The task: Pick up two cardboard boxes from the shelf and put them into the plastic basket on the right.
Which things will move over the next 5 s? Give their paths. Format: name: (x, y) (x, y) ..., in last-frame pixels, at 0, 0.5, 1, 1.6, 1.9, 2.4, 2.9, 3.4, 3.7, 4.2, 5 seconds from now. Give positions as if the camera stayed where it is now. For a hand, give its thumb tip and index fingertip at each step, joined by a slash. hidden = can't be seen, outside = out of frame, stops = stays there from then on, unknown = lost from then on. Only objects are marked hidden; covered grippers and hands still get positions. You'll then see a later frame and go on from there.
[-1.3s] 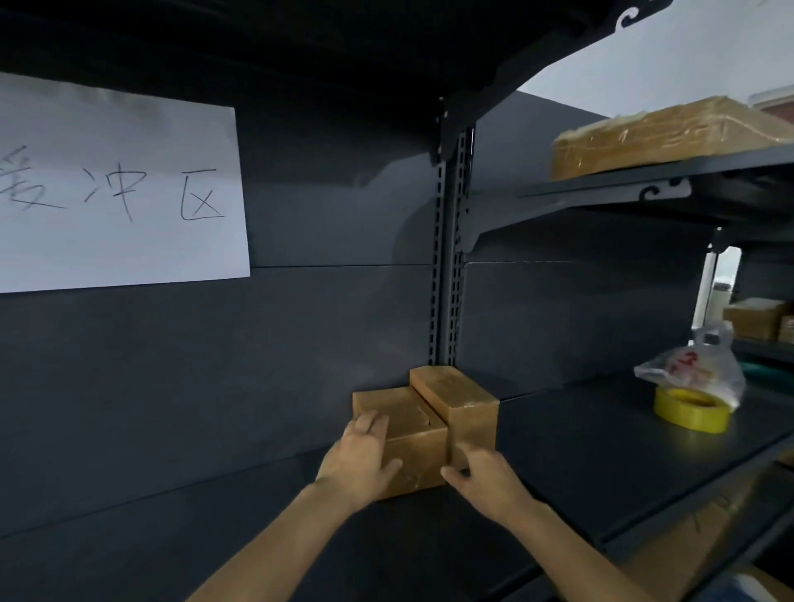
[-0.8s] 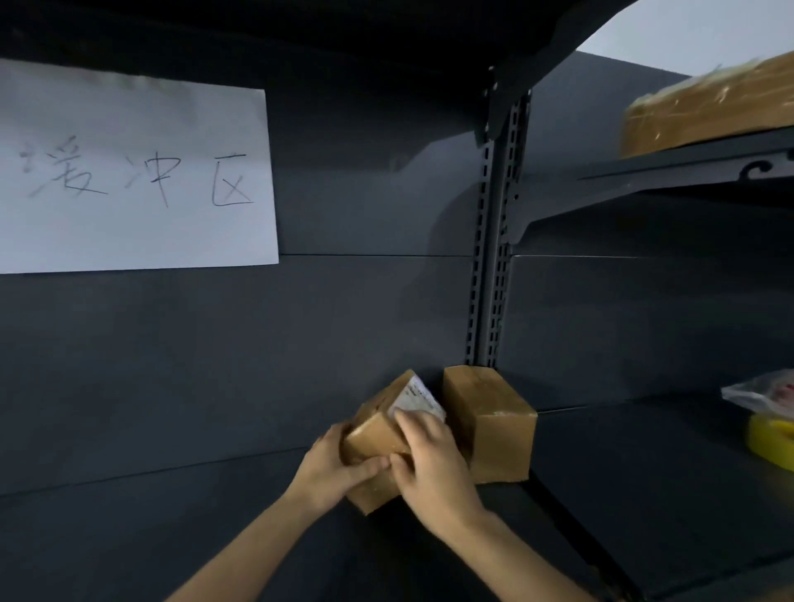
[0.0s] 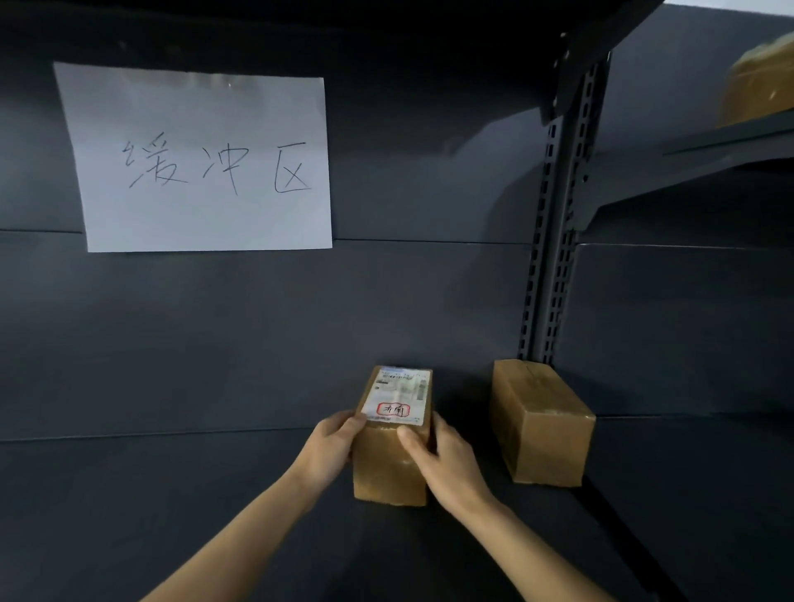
cardboard box with blue-marked label: (395, 434) (373, 408) (362, 422) (362, 422) (362, 422) (362, 422) (362, 422) (362, 422) (362, 422) (362, 422) (352, 418)
cardboard box with yellow-marked label: (542, 422) (542, 422) (542, 422) (542, 422) (546, 422) (489, 422) (477, 442) (480, 428) (478, 429) (455, 421) (436, 416)
left hand: (361, 411)/(374, 410) (345, 465)/(342, 415) (340, 499)/(312, 435) (465, 480)/(439, 435) (542, 441)/(524, 383) (461, 462)/(452, 437) (449, 424)/(444, 429) (449, 491)/(439, 430) (439, 501)/(424, 442) (332, 489)/(313, 438) (340, 485)/(332, 419)
right hand: (395, 428)/(407, 400) (385, 474)/(392, 408) (408, 488)/(420, 427) (526, 464)/(536, 416) (568, 443)/(589, 408) (497, 448)/(496, 398) (518, 435)/(506, 439) (503, 487)/(507, 447) (503, 498)/(509, 452) (467, 480)/(477, 428) (446, 474)/(451, 424)

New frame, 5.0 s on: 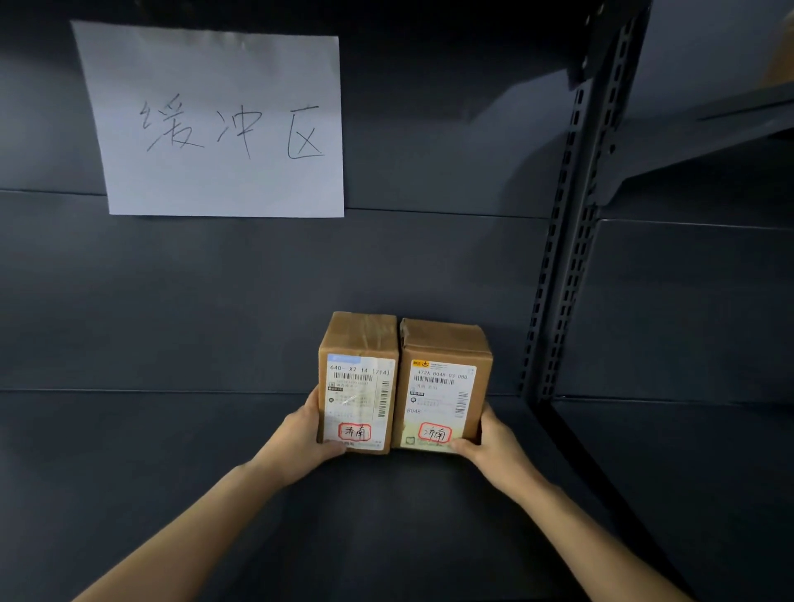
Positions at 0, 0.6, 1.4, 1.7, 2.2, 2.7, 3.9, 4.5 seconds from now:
cardboard box with blue-marked label: (359, 384) (202, 421) hidden hidden hidden hidden hidden hidden
cardboard box with yellow-marked label: (442, 387) (326, 398) outside hidden hidden hidden outside hidden
left hand: (345, 446)/(339, 385) (195, 502)/(170, 427) unknown
right hand: (448, 443)/(457, 396) (335, 462)/(338, 409) outside unknown

